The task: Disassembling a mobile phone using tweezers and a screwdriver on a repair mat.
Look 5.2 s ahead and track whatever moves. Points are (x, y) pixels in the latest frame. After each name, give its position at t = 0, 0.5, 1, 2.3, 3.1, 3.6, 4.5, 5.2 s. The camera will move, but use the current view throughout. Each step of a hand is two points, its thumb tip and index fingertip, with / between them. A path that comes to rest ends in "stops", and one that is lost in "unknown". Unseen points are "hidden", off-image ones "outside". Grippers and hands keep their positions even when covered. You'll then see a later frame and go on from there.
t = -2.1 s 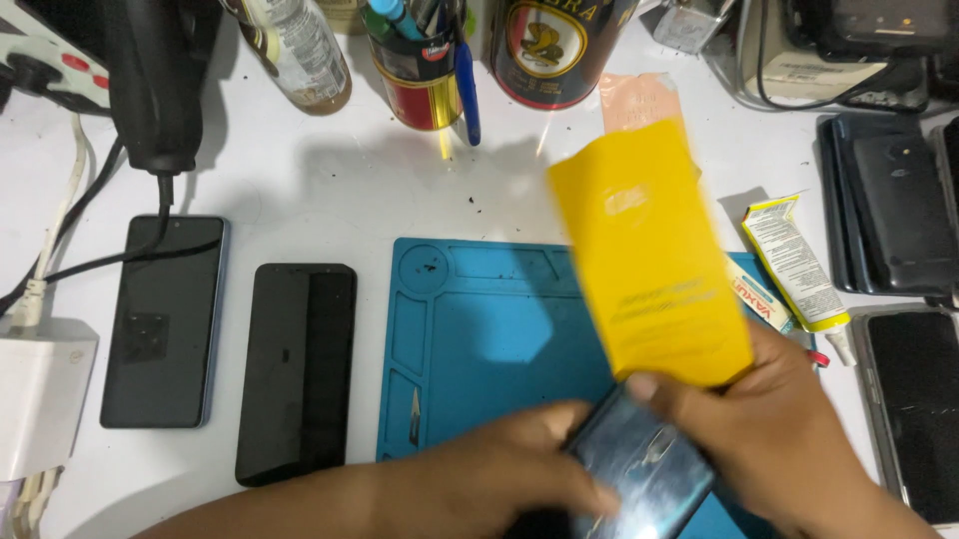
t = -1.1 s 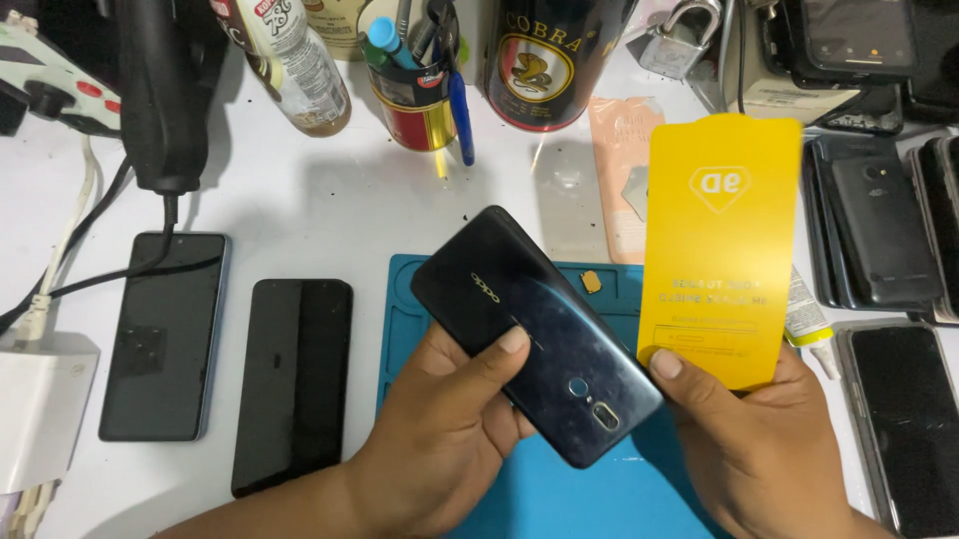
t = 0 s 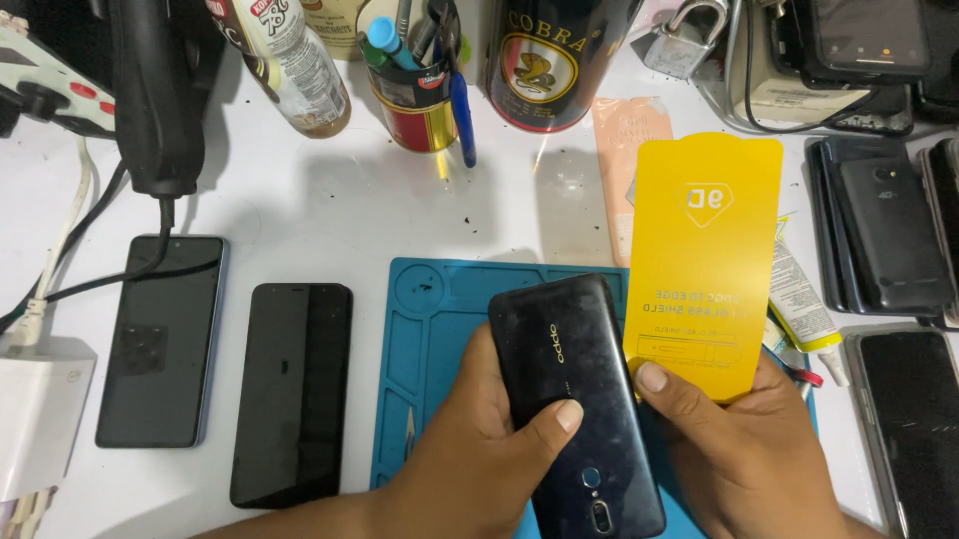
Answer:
dark Oppo phone body: (577, 412) (574, 421) (585, 444) (610, 406) (565, 324) (572, 375) (599, 458) (585, 469)
Oppo phone back cover: (577, 412) (574, 421) (585, 444) (610, 406) (565, 324) (572, 375) (599, 458) (585, 461)
yellow plastic card: (704, 266) (735, 258) (726, 233) (726, 210) (805, 237) (720, 246) (682, 262) (700, 265)
left hand: (574, 398)/(559, 328) (574, 410)/(488, 282) (592, 433)/(531, 285) (561, 407)/(586, 324) (496, 320)/(508, 271) (517, 338)/(504, 316) (582, 401)/(564, 380) (633, 471)/(556, 326)
right hand: (644, 375)/(647, 316) (642, 366)/(648, 337) (664, 343)/(667, 302) (714, 316)/(718, 251) (709, 329)/(730, 252) (674, 352)/(670, 287) (646, 363)/(639, 332) (640, 369)/(634, 306)

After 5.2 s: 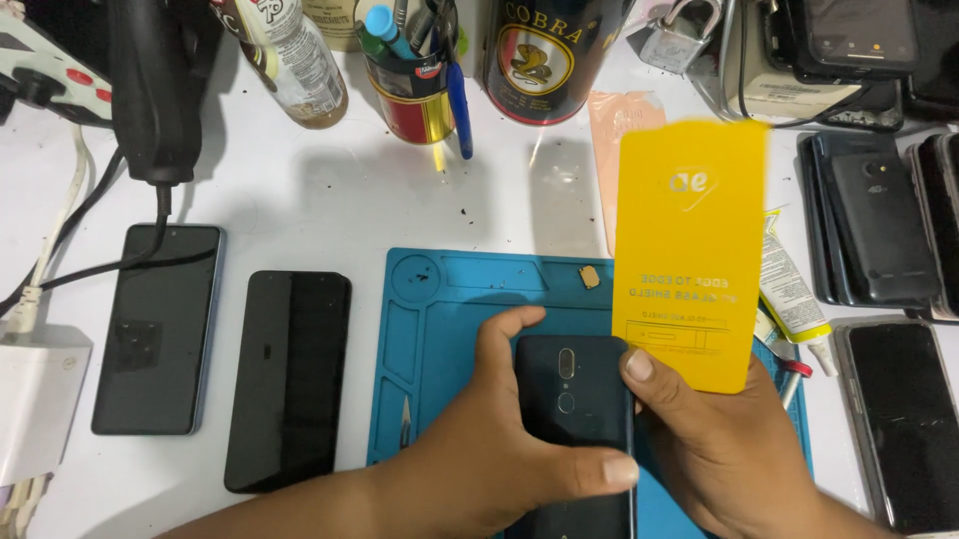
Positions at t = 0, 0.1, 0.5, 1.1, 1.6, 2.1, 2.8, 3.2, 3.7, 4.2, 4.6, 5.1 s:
dark Oppo phone body: (577, 457) (577, 458) (581, 465) (569, 456) (559, 471) (571, 494) (569, 483) (569, 471) (566, 474) (571, 472) (572, 469) (578, 457)
Oppo phone back cover: (577, 449) (576, 451) (574, 458) (510, 444) (508, 462) (520, 491) (519, 477) (520, 467) (518, 469) (523, 470) (523, 466) (520, 457)
yellow plastic card: (691, 256) (704, 251) (724, 260) (695, 257) (709, 253) (673, 261) stops
metal tweezers: hidden hidden hidden (731, 414) (731, 414) (717, 380) (606, 436) (597, 429) (595, 427) (601, 428) (627, 389) (652, 350)
left hand: (623, 455)/(550, 318) (634, 475)/(557, 317) (640, 498)/(563, 314) (560, 409)/(554, 300) (546, 387)/(574, 320) (570, 417)/(563, 324) (564, 395)/(560, 318) (559, 392)/(559, 314) (562, 400)/(559, 317) (564, 408)/(560, 317) (563, 403)/(565, 320) (543, 384)/(552, 306)
right hand: (632, 359)/(627, 298) (634, 363)/(627, 300) (631, 384)/(637, 307) (687, 328)/(685, 314) (757, 329)/(827, 287) (696, 374)/(724, 372) (615, 452)/(583, 421) (600, 445)/(576, 416) (596, 439)/(575, 419) (597, 441)/(568, 414) (594, 434)/(576, 399) (630, 379)/(651, 329)

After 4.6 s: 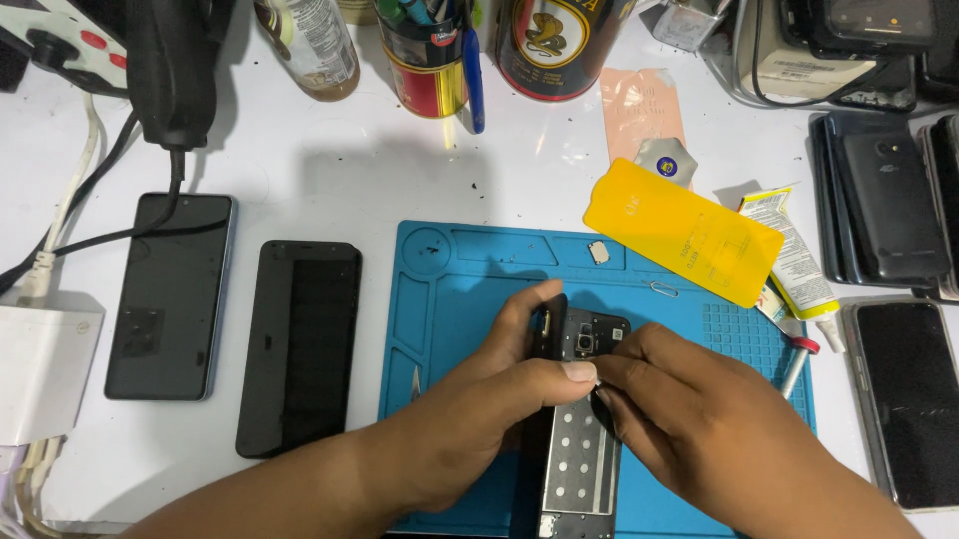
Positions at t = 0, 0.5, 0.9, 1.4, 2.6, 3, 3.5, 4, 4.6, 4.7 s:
dark Oppo phone body: (584, 430) (588, 421) (610, 402) (671, 369) (600, 409) stops
Oppo phone back cover: (538, 422) (535, 415) (508, 404) (462, 349) (477, 420) (492, 428) stops
metal tweezers: (638, 355) (664, 320) (680, 318) (766, 290) (639, 333) (637, 342) (690, 356) (704, 366) stops
red-capped screwdriver: (793, 370) (793, 370) (793, 370) (793, 370) (793, 370) (793, 370) (798, 385) (802, 395) (857, 349) (808, 321)
left hand: (577, 364)/(576, 291) (557, 346)/(562, 278) (499, 303)/(561, 248) (466, 253)/(459, 219) (493, 339)/(488, 309) (558, 380)/(567, 315) (569, 380)/(569, 303) (588, 396)/(603, 312) (568, 390)/(573, 297) (473, 365)/(445, 274)
right hand: (603, 401)/(586, 367) (639, 350)/(660, 303) (642, 343)/(632, 301) (720, 309)/(713, 282) (629, 357)/(629, 300) (630, 365)/(636, 291) (694, 380)/(706, 338) (770, 378)/(797, 410) (805, 352)/(817, 342) (760, 327)/(771, 290)

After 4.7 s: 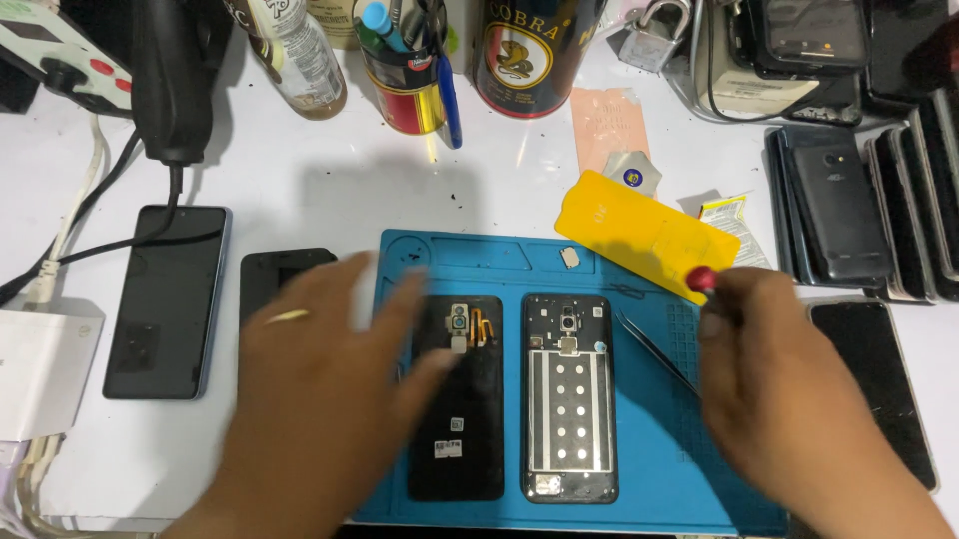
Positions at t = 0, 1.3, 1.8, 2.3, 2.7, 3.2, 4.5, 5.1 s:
red-capped screwdriver: (710, 299) (614, 286) (618, 279) (617, 269) (608, 270) (579, 295) (645, 262) (673, 241)
left hand: (445, 357)/(419, 273) (332, 321)/(315, 249) (543, 370)/(532, 296) (538, 369)/(537, 289) (538, 370)/(535, 290) (539, 367)/(538, 289) (526, 277)/(529, 307) (435, 213)/(417, 263)
right hand: (708, 319)/(721, 286) (597, 298)/(628, 319) (583, 294)/(618, 313) (586, 292)/(601, 302) (595, 289)/(615, 313) (596, 303)/(582, 289) (644, 285)/(638, 307) (656, 254)/(642, 241)

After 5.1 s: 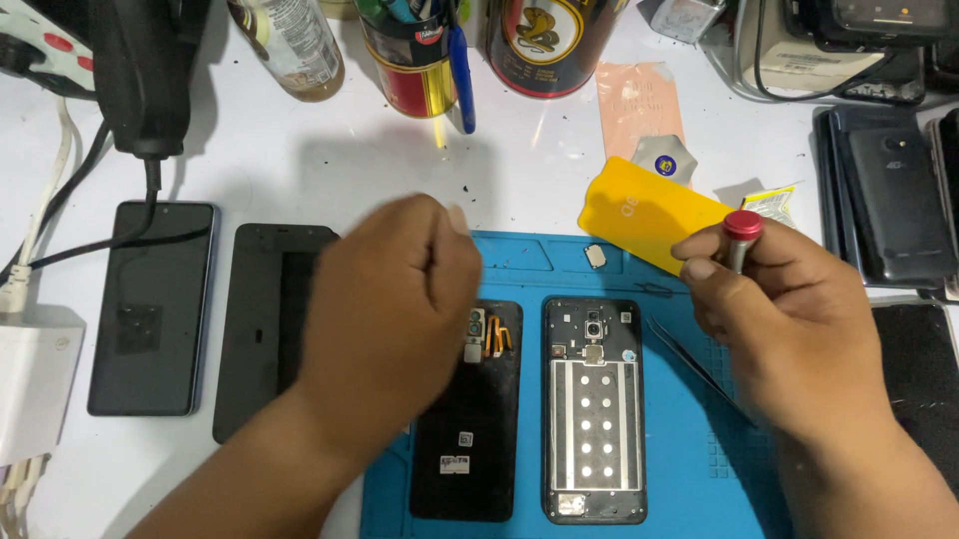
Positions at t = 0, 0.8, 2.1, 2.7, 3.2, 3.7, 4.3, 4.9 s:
red-capped screwdriver: (736, 258) (746, 284) (664, 305) (653, 305) (658, 305) (653, 306) (668, 308) (647, 316)
left hand: (452, 221)/(431, 278) (550, 318)/(528, 294) (529, 342)/(523, 335) (532, 340)/(525, 336) (531, 341)/(530, 330) (508, 326)/(511, 318) (441, 314)/(453, 328) (437, 319)/(466, 327)
right hand: (700, 262)/(684, 247) (709, 278)/(714, 241) (630, 314)/(652, 283) (631, 316)/(645, 283) (631, 311)/(650, 280) (650, 324)/(651, 284) (663, 325)/(669, 260) (629, 348)/(648, 285)

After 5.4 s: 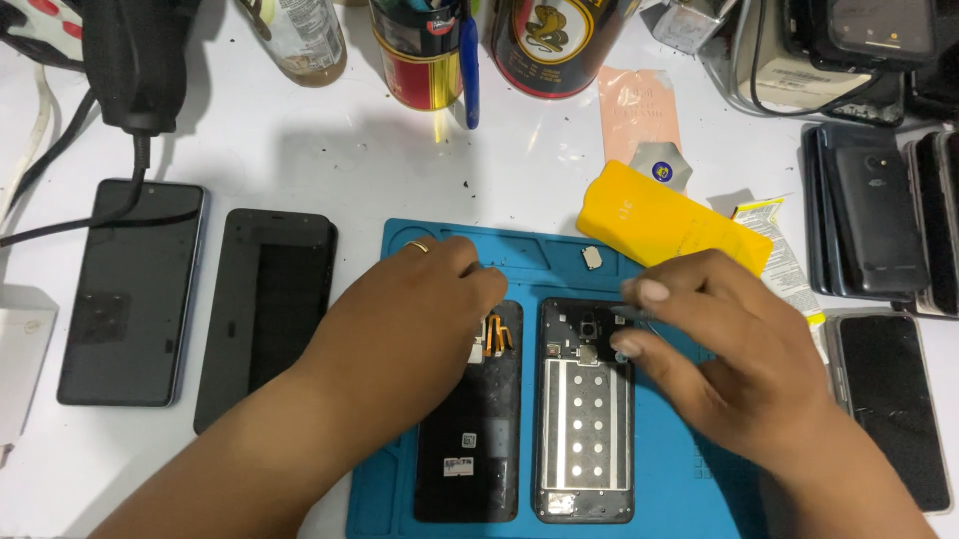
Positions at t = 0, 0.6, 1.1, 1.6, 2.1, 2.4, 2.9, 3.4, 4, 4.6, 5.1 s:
red-capped screwdriver: (644, 314) (646, 309) (649, 314) (663, 308) (659, 314) (650, 312) (645, 314) (647, 295) (594, 305) (643, 293) (593, 301)
left hand: (432, 321)/(468, 324) (438, 323)/(483, 320) (448, 327)/(486, 324) (452, 326)/(490, 321) (456, 323)/(492, 321) (448, 327)/(489, 321) (453, 323)/(492, 321) (446, 329)/(488, 324) (460, 322)/(487, 324) (516, 341)/(540, 318) (504, 331)/(528, 325)
right hand: (624, 339)/(645, 288) (650, 320)/(648, 283) (655, 325)/(641, 281) (659, 325)/(656, 266) (658, 323)/(651, 278) (645, 324)/(642, 292) (657, 328)/(644, 289) (644, 307)/(617, 278) (603, 313)/(611, 302) (635, 294)/(623, 281) (600, 314)/(610, 301)

